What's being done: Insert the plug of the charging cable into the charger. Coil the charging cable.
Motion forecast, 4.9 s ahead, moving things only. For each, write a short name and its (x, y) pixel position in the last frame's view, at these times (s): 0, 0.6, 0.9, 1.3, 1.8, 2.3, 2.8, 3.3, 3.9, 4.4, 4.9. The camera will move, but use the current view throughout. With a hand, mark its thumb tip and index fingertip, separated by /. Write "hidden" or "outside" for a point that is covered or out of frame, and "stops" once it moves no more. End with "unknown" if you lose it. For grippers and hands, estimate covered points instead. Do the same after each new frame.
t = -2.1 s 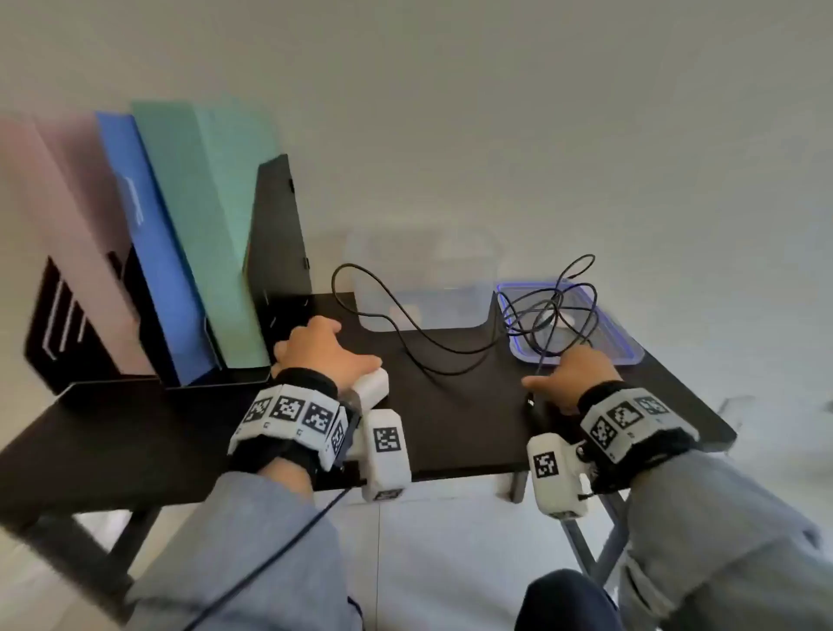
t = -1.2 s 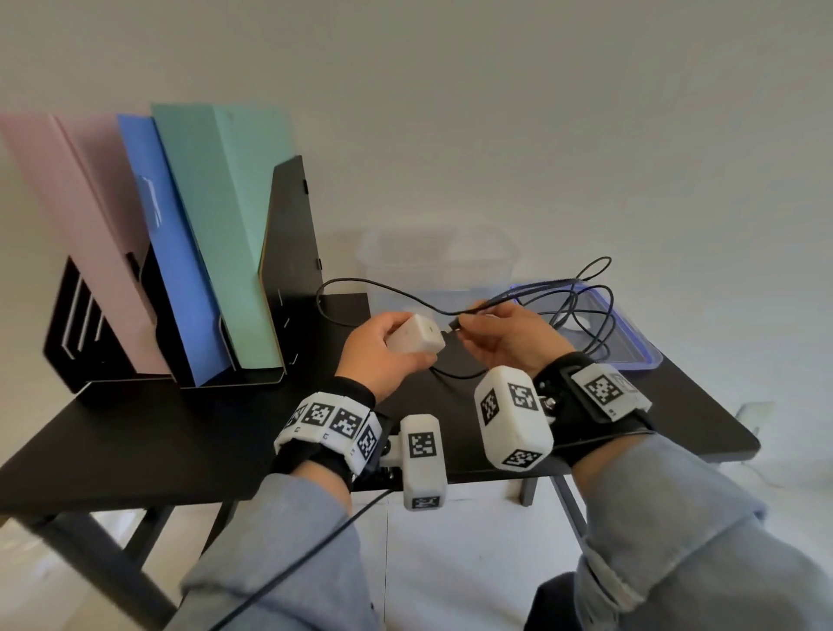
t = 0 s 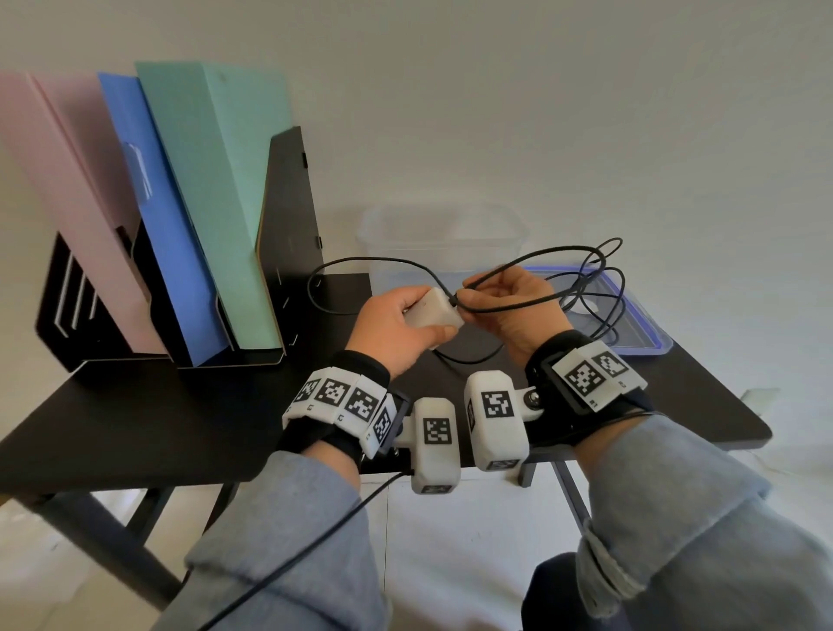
white charger: (433, 311) (418, 312) (420, 291) (402, 323) (391, 276) (398, 235) (357, 216) (342, 224) (386, 267) (404, 302) (362, 247)
black charging cable: (534, 286) (494, 277) (478, 226) (463, 196) (464, 204) (463, 164) (411, 197) (391, 184) (437, 164) (486, 227) (400, 143)
left hand: (454, 323)/(441, 288) (432, 313)/(424, 286) (430, 284)/(435, 269) (452, 265)/(463, 264) (405, 156)/(412, 194) (360, 68)/(381, 90) (272, 65)/(306, 51) (284, 81)/(317, 83) (412, 151)/(424, 180) (411, 133)/(391, 182) (321, 127)/(338, 152)
right hand: (457, 293)/(467, 284) (557, 220)/(549, 230) (522, 241)/(537, 164) (502, 144)/(505, 185) (503, 146)/(485, 156) (453, 227)/(450, 236) (451, 229)/(454, 218) (448, 218)/(474, 211) (414, 167)/(411, 121) (476, 149)/(489, 175) (537, 221)/(541, 239)

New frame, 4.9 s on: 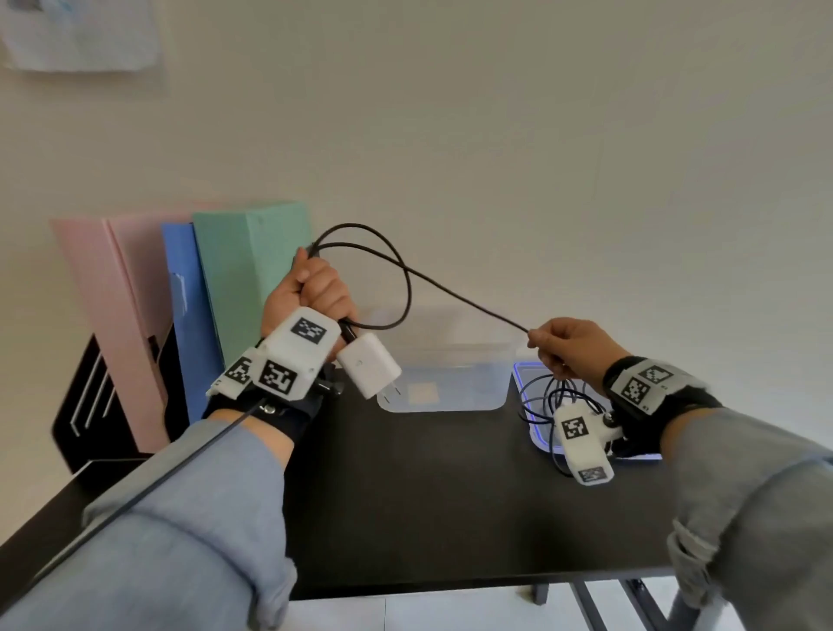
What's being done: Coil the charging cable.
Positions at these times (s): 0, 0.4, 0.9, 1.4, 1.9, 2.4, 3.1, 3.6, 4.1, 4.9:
white charger: (370, 364) (399, 372) (403, 395) (384, 389) (365, 383) (375, 369) (405, 392) (404, 398) (402, 406) (362, 362)
black charging cable: (405, 269) (397, 301) (435, 312) (452, 327) (397, 281) (374, 299) (417, 331) (469, 338) (449, 319) (370, 300)
left hand: (339, 263)/(352, 287) (343, 246)/(358, 276) (436, 286)/(443, 318) (413, 294)/(394, 333) (338, 267)/(349, 293) (334, 266)/(352, 282) (425, 285)/(440, 310) (436, 301)/(429, 338) (393, 274)/(406, 300) (296, 272)/(291, 288)
right hand: (527, 332)/(532, 349) (484, 328)/(489, 335) (438, 308)/(431, 299) (478, 320)/(475, 312) (525, 309)/(528, 335) (509, 314)/(514, 322) (436, 329)/(431, 313) (489, 336)/(488, 324) (485, 328)/(489, 314) (510, 391)/(524, 404)

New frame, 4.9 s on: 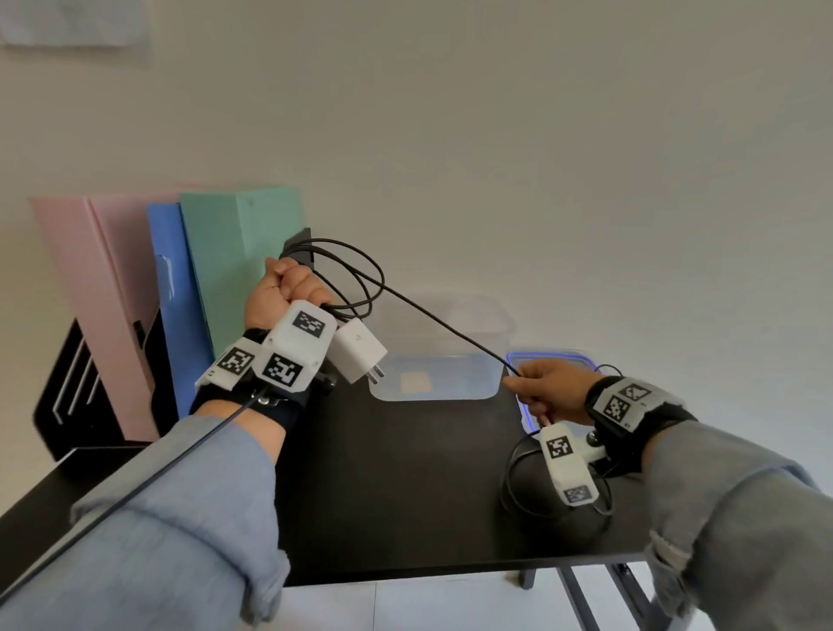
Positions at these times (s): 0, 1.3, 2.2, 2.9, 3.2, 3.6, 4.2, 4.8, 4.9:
white charger: (355, 349) (390, 402) (390, 368) (403, 373) (409, 375) (409, 398) (395, 417) hidden hidden
black charging cable: (364, 286) (455, 322) (398, 285) (402, 313) (401, 323) (424, 336) (476, 371) (472, 352) (467, 344)
left hand: (288, 257)/(283, 272) (452, 287)/(448, 336) (345, 262)/(368, 285) (363, 260)/(379, 282) (395, 271)/(408, 299) (430, 289)/(437, 324) (464, 305)/(441, 349) (430, 286)/(419, 319) (418, 282)/(409, 315)
right hand: (503, 379)/(517, 392) (461, 308)/(473, 295) (544, 313)/(551, 326) (504, 328)/(487, 335) (461, 334)/(448, 340) (438, 336)/(464, 321) (450, 338)/(455, 332) (494, 303)/(495, 334) (503, 304)/(507, 338)

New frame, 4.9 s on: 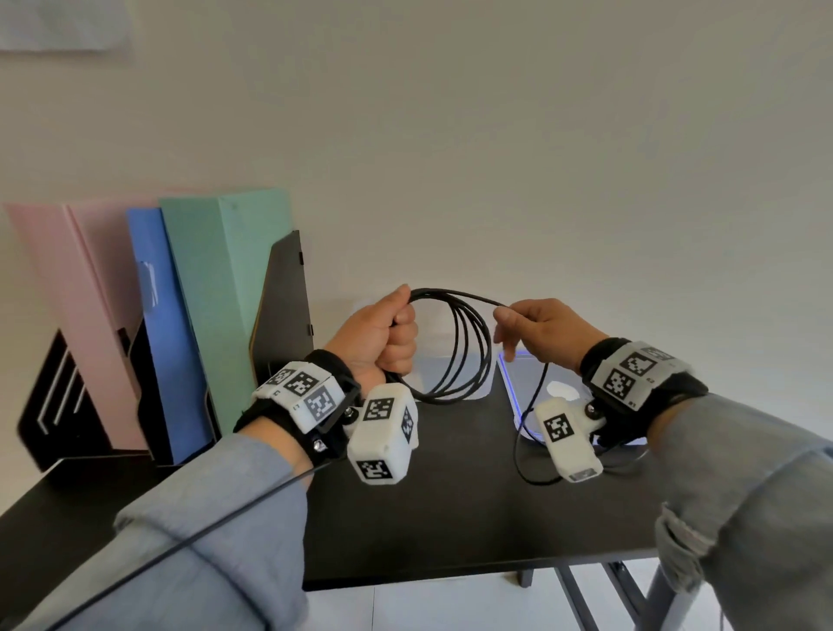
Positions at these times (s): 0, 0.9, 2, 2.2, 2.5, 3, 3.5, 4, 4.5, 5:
white charger: hidden (348, 355) (388, 390) (405, 403) (411, 410) (413, 420) (414, 431) (378, 384) (374, 371) (413, 414)
black charging cable: (456, 345) (346, 291) (392, 326) (424, 341) (458, 353) (477, 373) (450, 341) (368, 304) (380, 322) (441, 352)
left hand: (405, 283)/(396, 318) (272, 281)/(271, 299) (388, 288)/(397, 308) (422, 300)/(433, 324) (425, 291)/(442, 335) (438, 293)/(448, 332) (392, 283)/(392, 318) (292, 279)/(314, 299) (346, 284)/(357, 294) (448, 304)/(459, 332)
right hand: (491, 304)/(496, 338) (521, 379)/(522, 393) (422, 337)/(411, 343) (429, 308)/(432, 320) (451, 301)/(454, 297) (454, 298)/(477, 334) (493, 303)/(495, 339) (534, 342)/(543, 363) (462, 348)/(464, 351) (438, 329)/(433, 326)

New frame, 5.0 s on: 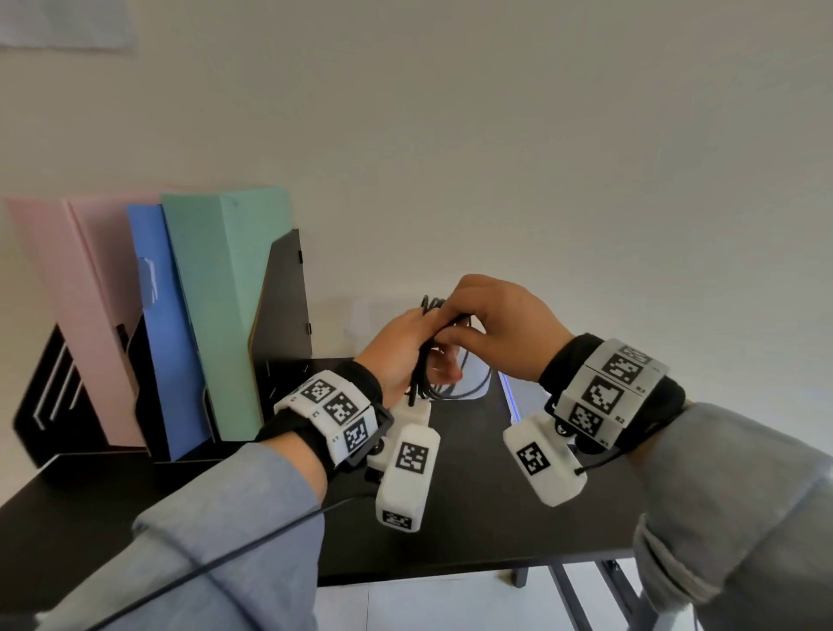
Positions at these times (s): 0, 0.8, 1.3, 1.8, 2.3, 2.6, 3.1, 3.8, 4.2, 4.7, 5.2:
white charger: (411, 412) (411, 422) (410, 414) (409, 408) (390, 389) (378, 378) (409, 424) (400, 438) (395, 432) (393, 420) (409, 433)
black charging cable: (440, 351) (477, 390) (457, 361) (412, 319) (367, 313) (383, 331) (433, 370) (466, 401) (453, 388) (450, 344) (437, 354)
left hand: (447, 303)/(458, 331) (446, 299)/(444, 345) (407, 299)/(406, 338) (337, 286)/(355, 310) (302, 271)/(329, 291) (352, 278)/(362, 300) (442, 310)/(462, 340) (470, 327)/(449, 371) (476, 376)/(452, 336) (451, 419)/(474, 339) (478, 383)/(476, 374)
right hand: (437, 328)/(432, 325) (452, 301)/(468, 336) (498, 312)/(495, 341) (522, 334)/(504, 344) (512, 339)/(500, 343) (461, 363)/(449, 366) (431, 353)/(432, 338) (459, 357)/(469, 354) (458, 333)/(467, 349) (462, 301)/(459, 318) (444, 307)/(448, 330)

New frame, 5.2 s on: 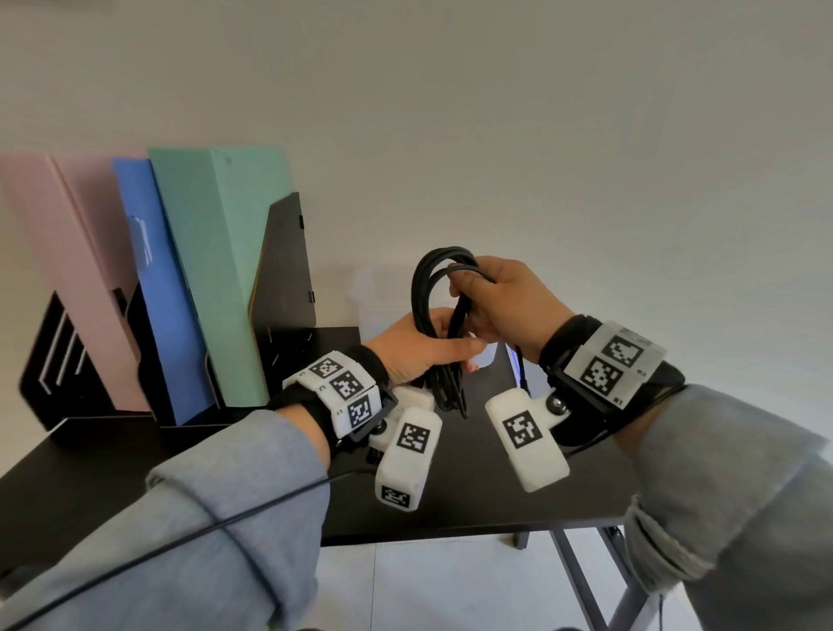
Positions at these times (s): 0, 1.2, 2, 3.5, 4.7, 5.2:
black charging cable: (442, 319) (473, 321) (435, 302) (450, 318) (461, 333) (458, 326)
left hand: (485, 349)/(482, 340) (482, 357)/(461, 369) (459, 324)/(460, 334) (467, 307)/(463, 343) (478, 320)/(478, 310) (477, 329)/(487, 345)
right hand: (450, 270)/(454, 294) (451, 254)/(460, 283) (448, 302)/(448, 314) (478, 316)/(465, 310) (483, 298)/(493, 282) (481, 299)/(480, 275)

